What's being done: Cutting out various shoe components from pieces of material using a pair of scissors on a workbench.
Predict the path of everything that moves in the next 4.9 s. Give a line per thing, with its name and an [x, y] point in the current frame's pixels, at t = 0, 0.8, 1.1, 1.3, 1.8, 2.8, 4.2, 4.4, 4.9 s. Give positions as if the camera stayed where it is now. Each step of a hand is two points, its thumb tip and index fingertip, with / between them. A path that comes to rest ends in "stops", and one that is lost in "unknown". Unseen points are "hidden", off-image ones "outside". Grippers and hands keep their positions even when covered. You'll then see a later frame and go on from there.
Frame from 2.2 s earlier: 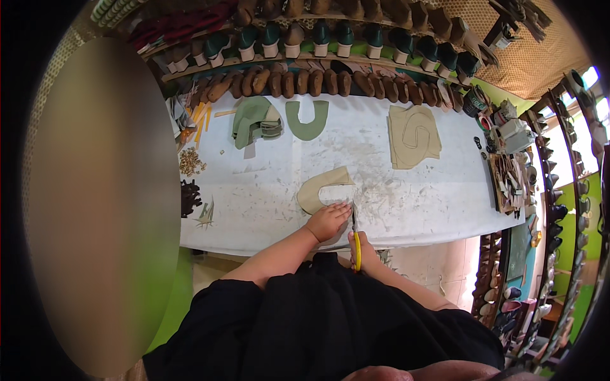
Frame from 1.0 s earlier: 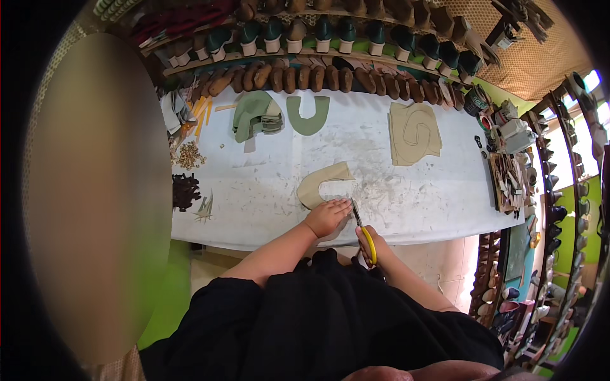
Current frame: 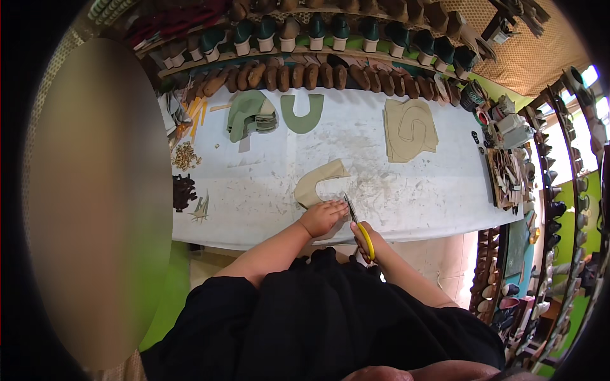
scissors with yellow and red handles: [357, 224] [398, 199] [398, 198] [395, 195] stops
left hand: [338, 217]/[347, 209] [334, 213]/[335, 192] [302, 216]/[293, 192] [269, 217]/[246, 196] [256, 238]/[237, 212] [257, 234]/[242, 209] [254, 215]/[237, 204] [289, 198]/[275, 187] [299, 193]/[290, 188]
right hand: [351, 223]/[355, 234] [394, 208]/[403, 200] [396, 206]/[404, 194] [393, 206]/[403, 190] [356, 206]/[365, 199] [341, 177]/[347, 172] [413, 223]/[411, 196] [412, 225]/[408, 196] unknown

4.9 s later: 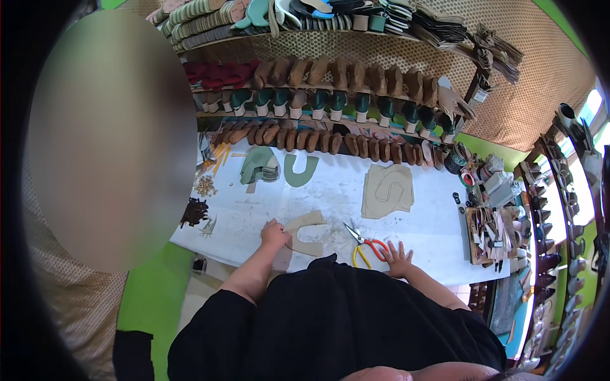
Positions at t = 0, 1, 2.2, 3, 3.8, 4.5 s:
beige U-shaped shoe upper piece: [291, 232] [287, 212] [281, 232] [277, 227] [286, 231] [288, 227]
left hand: [288, 234]/[281, 229] [285, 210]/[282, 210] [285, 255]/[275, 236] [256, 246]/[259, 247] [282, 228]/[287, 218] [284, 232]/[289, 221]

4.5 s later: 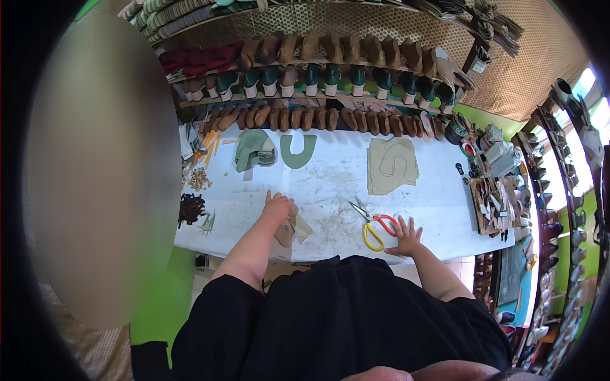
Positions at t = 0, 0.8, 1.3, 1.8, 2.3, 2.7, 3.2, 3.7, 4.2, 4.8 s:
scissors with yellow and red handles: [369, 219] [369, 219] [369, 219] [369, 219] [372, 222] [379, 233] [377, 231] [376, 231] [378, 230] [363, 241]
beige U-shaped shoe upper piece: [291, 211] [289, 195] [294, 228] [295, 229] [294, 228] [296, 225] [286, 200] [301, 162] [288, 229] [312, 218]
left hand: [287, 217]/[291, 204] [288, 192]/[284, 190] [294, 245]/[290, 223] [298, 242]/[298, 227] [297, 246]/[297, 227] [310, 233]/[302, 216] [295, 197]/[286, 191] [280, 165]/[295, 152] [276, 235]/[283, 225] [313, 216]/[311, 214]

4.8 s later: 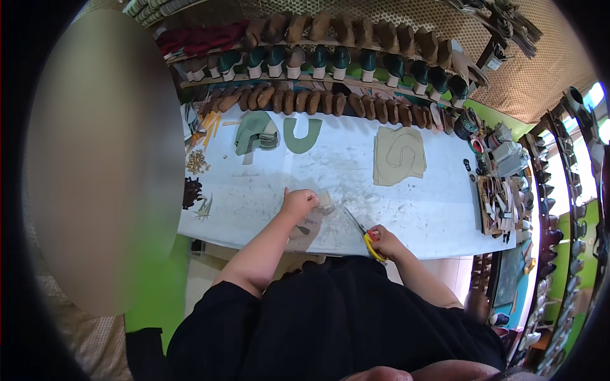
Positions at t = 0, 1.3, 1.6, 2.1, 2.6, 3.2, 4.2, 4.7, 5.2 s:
scissors with yellow and red handles: [366, 233] [355, 230] [353, 230] [353, 228] [316, 242] [312, 237] [304, 225] [302, 219] [303, 220]
beige U-shaped shoe upper piece: [315, 207] [280, 216] stops
left hand: [316, 204]/[314, 203] [275, 212]/[269, 209] [284, 211]/[288, 192] [299, 215]/[306, 198] [300, 215]/[307, 198] [288, 207]/[286, 200] [292, 220]/[293, 198] unknown
right hand: [369, 245]/[370, 232] [355, 241]/[364, 229] [355, 241]/[363, 227] [354, 238]/[363, 227] [312, 244]/[314, 253] [306, 236]/[307, 243] [298, 223]/[306, 231] stops

